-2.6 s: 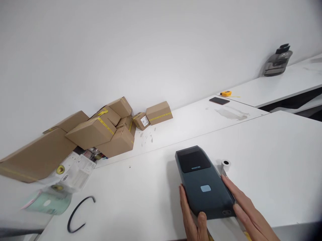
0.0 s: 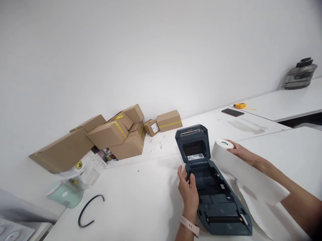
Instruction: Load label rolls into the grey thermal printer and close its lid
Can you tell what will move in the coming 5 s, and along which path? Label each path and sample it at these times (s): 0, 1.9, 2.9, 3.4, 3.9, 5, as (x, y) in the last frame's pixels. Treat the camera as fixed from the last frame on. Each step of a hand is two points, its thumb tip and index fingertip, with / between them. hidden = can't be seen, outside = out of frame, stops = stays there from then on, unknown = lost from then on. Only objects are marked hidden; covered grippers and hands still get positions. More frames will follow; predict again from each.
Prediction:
grey thermal printer with hinged lid: (209, 184) (210, 184) (207, 181) (210, 179) (214, 189) (215, 193)
left hand: (191, 173)/(182, 166) (196, 175)/(195, 171) (220, 220)/(227, 220) outside outside outside/(218, 230)
right hand: (225, 146)/(219, 141) (197, 180)/(194, 173) (207, 188)/(208, 189) (201, 124)/(193, 123) (243, 214)/(225, 198) (253, 230)/(232, 208)

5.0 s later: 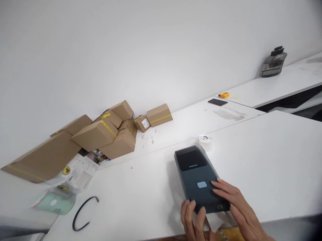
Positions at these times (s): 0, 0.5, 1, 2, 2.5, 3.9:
grey thermal printer with hinged lid: (200, 179) (200, 182) (197, 179) (197, 171) (194, 165) (193, 168)
small white label roll: (195, 175) (195, 175) (195, 175) (195, 175) (194, 172) (218, 157)
left hand: (206, 221)/(203, 211) (210, 214)/(216, 232) (181, 211)/(185, 205) (184, 165)/(175, 156) (182, 165)/(175, 157) (178, 165)/(174, 156)
right hand: (230, 206)/(214, 191) (232, 207)/(216, 192) (209, 195)/(199, 185) (187, 122)/(185, 115) (192, 166)/(193, 171) (219, 161)/(215, 152)

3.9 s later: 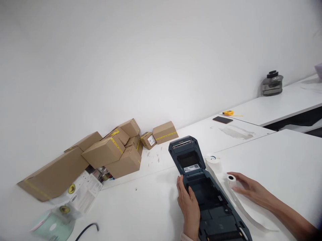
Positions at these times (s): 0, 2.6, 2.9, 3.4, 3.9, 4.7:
large white label roll: (213, 164) (200, 193) stops
left hand: (186, 187)/(182, 177) (188, 187)/(190, 183) stops
right hand: (233, 186)/(227, 175) (202, 208)/(187, 185) unknown

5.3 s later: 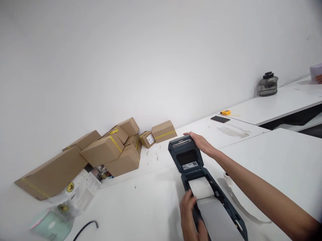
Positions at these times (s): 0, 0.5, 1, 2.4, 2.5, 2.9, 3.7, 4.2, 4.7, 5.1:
grey thermal printer with hinged lid: (202, 186) (208, 195) (208, 202) (209, 201) (208, 202) (209, 202) (203, 200) (210, 196) (204, 196) (203, 193)
right hand: (189, 131)/(182, 135) (218, 188)/(209, 185) (229, 214)/(216, 202) (230, 208)/(223, 190) (230, 208)/(222, 190) (231, 209)/(223, 190) (232, 214)/(222, 191) (233, 217)/(225, 193) (234, 216)/(225, 191) (231, 216)/(222, 193)

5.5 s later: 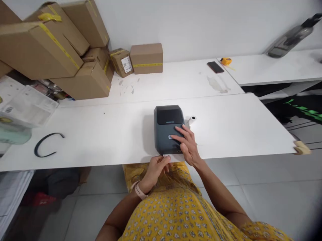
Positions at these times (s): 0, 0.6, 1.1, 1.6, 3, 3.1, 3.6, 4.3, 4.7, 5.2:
grey thermal printer with hinged lid: (170, 129) (169, 131) (168, 131) (170, 132) (169, 121) stops
large white label roll: hidden hidden hidden hidden (168, 125) (169, 125) (168, 125) (168, 125) (170, 127) (205, 97)
left hand: (170, 158)/(171, 168) (173, 157)/(173, 166) (161, 156)/(165, 167) (156, 152)/(152, 139) (159, 120)/(155, 115) (158, 120)/(154, 114) (159, 121)/(152, 110) stops
right hand: (181, 145)/(171, 137) (181, 145)/(172, 137) (176, 143)/(169, 139) (188, 150)/(188, 135) (166, 126)/(164, 117) (165, 130)/(161, 118) (162, 114)/(159, 111) (165, 134)/(159, 122) (171, 135)/(162, 125) (206, 99)/(201, 84)

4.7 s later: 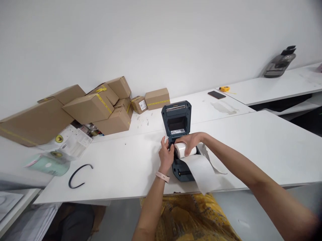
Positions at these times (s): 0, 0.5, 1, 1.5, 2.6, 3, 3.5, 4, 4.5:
large white label roll: (185, 149) (210, 119) (201, 126) (198, 129) stops
small white label roll: (206, 142) (206, 142) (206, 142) (207, 142) (184, 151) (184, 149) (185, 151) (185, 155) (185, 156)
left hand: (173, 145)/(166, 136) (172, 145)/(166, 137) (173, 144)/(167, 137) (173, 145)/(168, 137) (173, 145)/(173, 141) (175, 145)/(175, 141) (184, 160)/(184, 157) (188, 171)/(190, 173) (189, 174)/(194, 178)
right hand: (187, 157)/(177, 148) (211, 120)/(204, 109) (198, 120)/(198, 119) (210, 145)/(208, 136) (179, 155)/(177, 150) (179, 153)/(177, 148) (180, 153)/(178, 148) (179, 155)/(176, 150) (187, 100)/(181, 95)

